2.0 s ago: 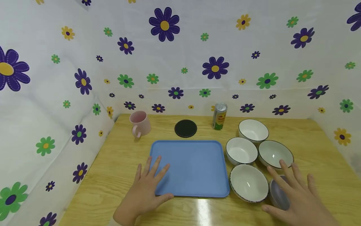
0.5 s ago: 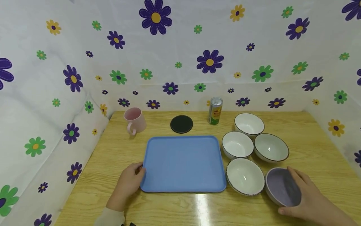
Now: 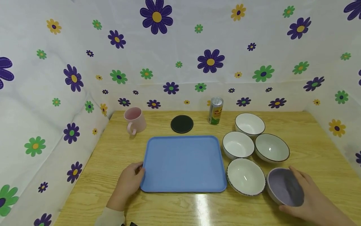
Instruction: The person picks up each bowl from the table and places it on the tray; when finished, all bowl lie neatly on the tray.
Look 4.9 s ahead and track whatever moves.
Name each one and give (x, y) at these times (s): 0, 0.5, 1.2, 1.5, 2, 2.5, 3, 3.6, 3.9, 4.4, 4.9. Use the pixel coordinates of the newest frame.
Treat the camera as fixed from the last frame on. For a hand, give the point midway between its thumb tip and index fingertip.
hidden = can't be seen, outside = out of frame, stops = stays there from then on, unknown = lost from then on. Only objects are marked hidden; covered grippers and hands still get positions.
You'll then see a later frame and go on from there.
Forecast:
purple bowl: (285, 188) (294, 183) (274, 172) (256, 170) (226, 164) (204, 164) (189, 158) (174, 152) (169, 150) (163, 146) (158, 144)
right hand: (283, 183) (292, 178) (271, 169) (252, 168) (225, 162) (204, 162) (189, 157) (173, 150) (168, 148) (162, 142) (158, 141)

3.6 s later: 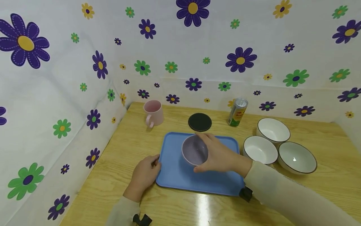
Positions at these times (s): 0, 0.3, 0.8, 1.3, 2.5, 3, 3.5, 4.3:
purple bowl: (196, 151) (189, 148) (182, 143) (177, 140) stops
right hand: (194, 148) (188, 146) (181, 139) (177, 138) (179, 131) (195, 131) (221, 139) (253, 160)

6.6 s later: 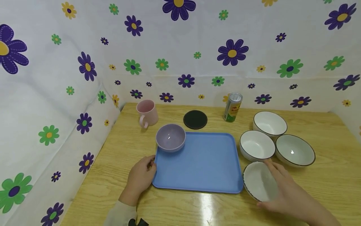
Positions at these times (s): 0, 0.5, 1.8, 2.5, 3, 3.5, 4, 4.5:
cream bowl with scalloped rim: (263, 182) (256, 182) (220, 172) (201, 167) (190, 170) (176, 172) (171, 171) (167, 170)
right hand: (258, 177) (251, 178) (216, 169) (199, 164) (189, 167) (174, 170) (169, 169) (165, 167)

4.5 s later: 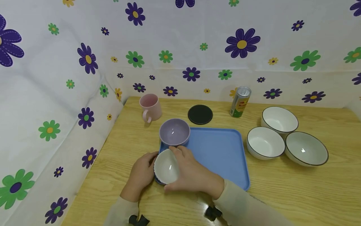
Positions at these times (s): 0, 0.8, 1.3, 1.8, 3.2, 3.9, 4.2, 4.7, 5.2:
pale gray-green bowl with dark rim: (306, 149) (306, 149) (306, 149) (306, 149) (306, 149) (306, 149) (306, 149) (308, 148) (314, 145)
right hand: (168, 164) (174, 154) (192, 157) (224, 153) (304, 142) (302, 144) (297, 144) (301, 143) (306, 140)

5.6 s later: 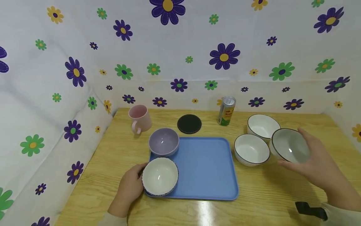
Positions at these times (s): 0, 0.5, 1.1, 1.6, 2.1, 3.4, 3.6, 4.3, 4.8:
pale gray-green bowl with dark rim: (290, 147) (277, 150) (246, 150) (222, 155) (209, 155) (196, 149) stops
right hand: (285, 143) (271, 147) (241, 148) (218, 154) (206, 154) (192, 146) (191, 146) (192, 141) (205, 135)

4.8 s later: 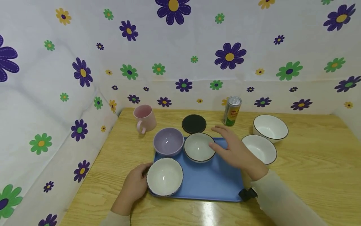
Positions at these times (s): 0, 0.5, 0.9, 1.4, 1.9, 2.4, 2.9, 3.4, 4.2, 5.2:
white bowl with dark rim: (258, 151) (258, 151) (258, 151) (257, 150) (256, 151) (255, 152) (255, 150) (257, 150) (245, 157) (224, 173)
right hand: (210, 136) (233, 139) (246, 141) (254, 146) (254, 148) (252, 149) (252, 147) (254, 147) (242, 155) (221, 173)

